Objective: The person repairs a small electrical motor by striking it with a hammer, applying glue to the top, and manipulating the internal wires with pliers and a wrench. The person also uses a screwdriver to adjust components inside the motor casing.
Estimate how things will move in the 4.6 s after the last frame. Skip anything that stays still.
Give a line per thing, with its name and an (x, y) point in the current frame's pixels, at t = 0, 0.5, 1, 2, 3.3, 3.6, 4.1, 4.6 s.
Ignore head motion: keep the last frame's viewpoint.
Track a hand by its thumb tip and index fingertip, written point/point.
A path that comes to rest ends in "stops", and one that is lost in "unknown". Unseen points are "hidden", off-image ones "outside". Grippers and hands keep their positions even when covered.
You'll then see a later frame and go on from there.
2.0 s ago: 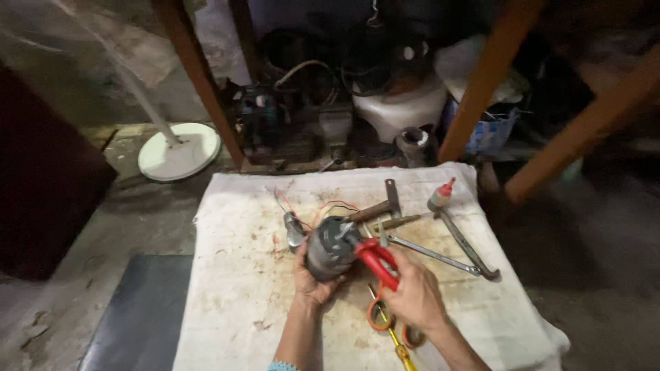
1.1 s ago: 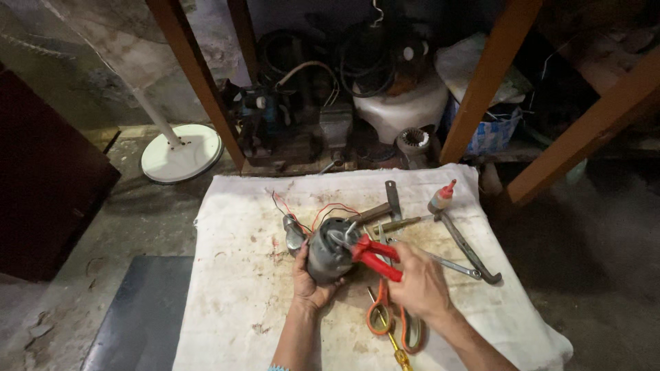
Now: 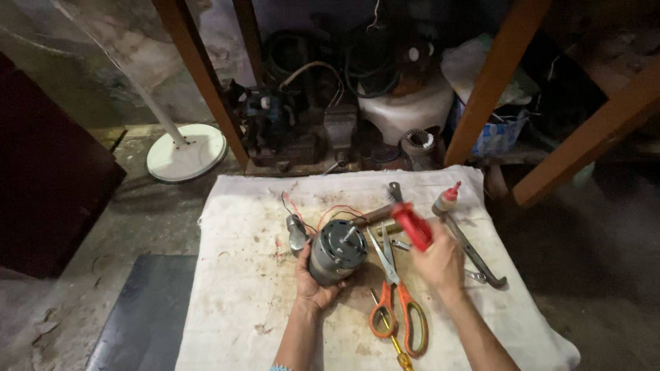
small gray electric motor with wires: (337, 253) (337, 251) (341, 251) (345, 258) (346, 257) stops
red-handled pliers: (410, 225) (400, 240) (444, 276) (446, 297) stops
left hand: (305, 243)/(332, 234) (306, 246)/(329, 237) (311, 246)/(325, 237) (325, 253)/(340, 240) stops
right hand: (410, 248)/(415, 229) (397, 261)/(400, 239) (439, 298)/(460, 285) (364, 238)/(381, 244) (379, 254)/(373, 248) (383, 258)/(377, 249) (380, 252)/(381, 247) (379, 253)/(376, 247)

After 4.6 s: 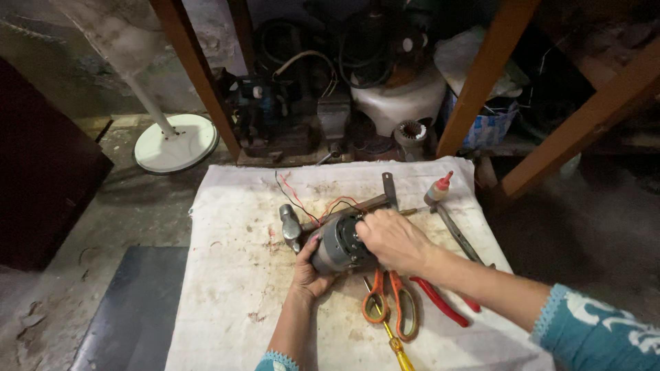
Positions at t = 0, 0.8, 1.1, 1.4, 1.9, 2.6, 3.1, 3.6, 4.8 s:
small gray electric motor with wires: (342, 244) (339, 230) (340, 227) (338, 229) stops
small glue bottle with red nozzle: (437, 190) (441, 187) (421, 183) (377, 188) (367, 188) (363, 185) (359, 186) stops
left hand: (315, 239)/(330, 229) (307, 229)/(339, 222) (312, 220)/(347, 217) (311, 222)/(349, 220) (309, 223)/(347, 222) stops
right hand: (371, 240)/(368, 235) (430, 199)/(450, 179) (411, 194)/(420, 172) (395, 200)/(379, 170) (390, 190)/(369, 172) (379, 186)/(367, 175) stops

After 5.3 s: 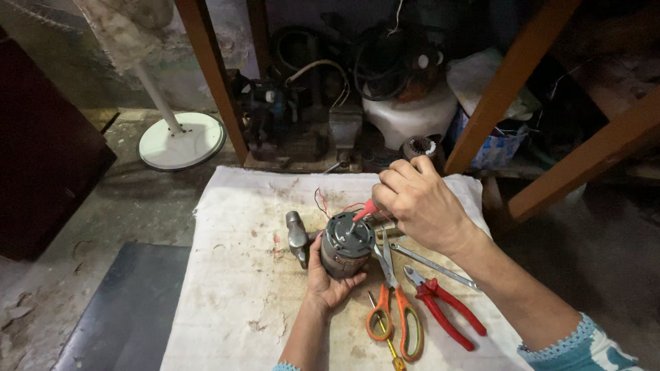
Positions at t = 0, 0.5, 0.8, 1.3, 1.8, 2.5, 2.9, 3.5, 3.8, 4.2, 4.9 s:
red-handled pliers: (441, 303) (441, 303) (441, 303) (441, 303) (441, 303) (441, 303) (441, 303) (441, 303) (441, 303) (441, 303) (409, 287)
small glue bottle with red nozzle: (375, 206) (375, 206) (378, 201) (442, 183) (444, 191) (449, 206) stops
right hand: (388, 208)/(383, 196) (387, 207)/(384, 197) (395, 204)/(383, 194) (436, 200)/(443, 181) (439, 200)/(446, 185) (447, 234)/(456, 226) (424, 269)/(430, 262) (425, 267)/(431, 262) (427, 268)/(436, 258) (424, 271)/(432, 265) (414, 316)/(423, 279)

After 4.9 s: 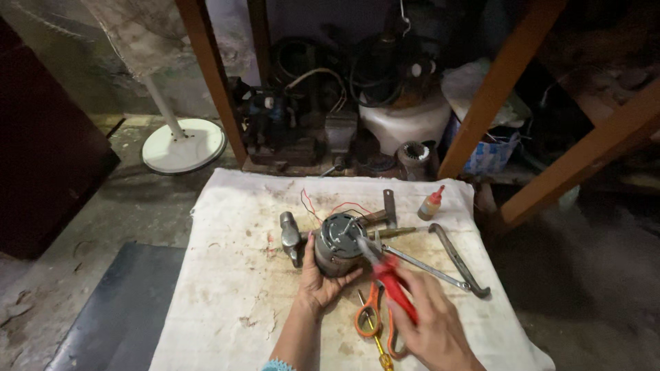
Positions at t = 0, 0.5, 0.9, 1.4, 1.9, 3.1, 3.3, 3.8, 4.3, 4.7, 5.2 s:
small gray electric motor with wires: (338, 245) (341, 246) (345, 253) (344, 250) (340, 250) (336, 247) (336, 248) (337, 250) (335, 252) (338, 248) (348, 255)
red-handled pliers: (390, 278) (361, 275) (384, 263) (377, 273) (420, 241) (379, 275) (364, 277) (379, 274) (397, 243) (407, 245) (417, 211)
left hand: (308, 237)/(342, 236) (312, 239)/(342, 235) (318, 240)/(348, 240) (316, 237)/(344, 237) (309, 239)/(345, 240) (306, 236)/(339, 235) (309, 239)/(337, 234) (308, 239)/(338, 236) (306, 240)/(338, 237) (307, 237)/(343, 236) (318, 246)/(336, 237)
right hand: (393, 305)/(402, 270) (363, 295)/(365, 266) (389, 279)/(391, 258) (381, 291)/(390, 276) (412, 251)/(430, 232) (378, 302)/(397, 263) (364, 299)/(375, 261) (384, 291)/(391, 262) (393, 256)/(408, 235) (404, 261)/(416, 242) (430, 225)/(415, 196)

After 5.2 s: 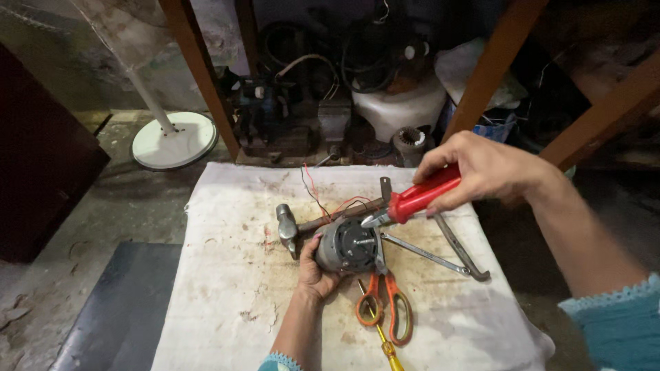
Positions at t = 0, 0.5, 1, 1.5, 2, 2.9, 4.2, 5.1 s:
red-handled pliers: (417, 199) (402, 189) (400, 223) (414, 257) (392, 262) (432, 297) stops
left hand: (316, 237)/(334, 227) (318, 238)/(339, 227) (323, 241)/(340, 232) (309, 231)/(336, 226) (312, 232)/(336, 227) (311, 234)/(332, 224) (317, 235)/(334, 224) (329, 252)/(337, 238)
right hand: (430, 213)/(414, 183) (428, 213)/(397, 192) (431, 219)/(402, 210) (434, 258)/(405, 256) (393, 264)/(385, 260) (372, 231)/(361, 211) (378, 236)/(370, 224) (370, 229)/(389, 239)

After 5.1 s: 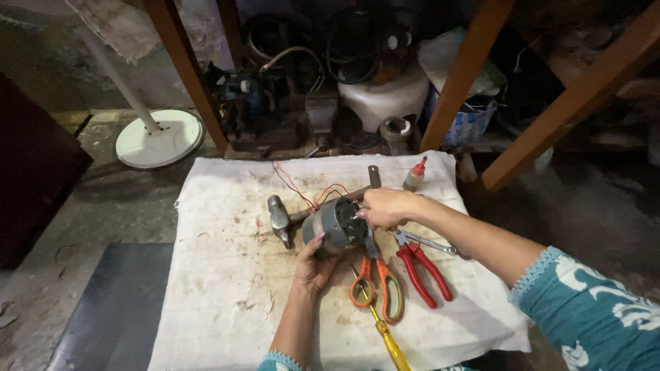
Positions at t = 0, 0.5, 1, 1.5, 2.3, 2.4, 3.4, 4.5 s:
small gray electric motor with wires: (333, 227) (340, 239) (334, 244) (327, 236) stops
left hand: (320, 240)/(327, 227) (337, 261)/(321, 214) (329, 258)/(319, 214) (314, 247)/(312, 216) (317, 252)/(312, 214) (313, 250)/(310, 214) (313, 249)/(310, 214) (317, 256)/(311, 213)
right hand: (358, 216)/(377, 225) (382, 238)/(390, 240) (379, 249)/(384, 248) (372, 233)/(373, 229) (371, 236)/(380, 240) (376, 231)/(374, 230) (376, 233)/(373, 228) (367, 222)/(371, 228)

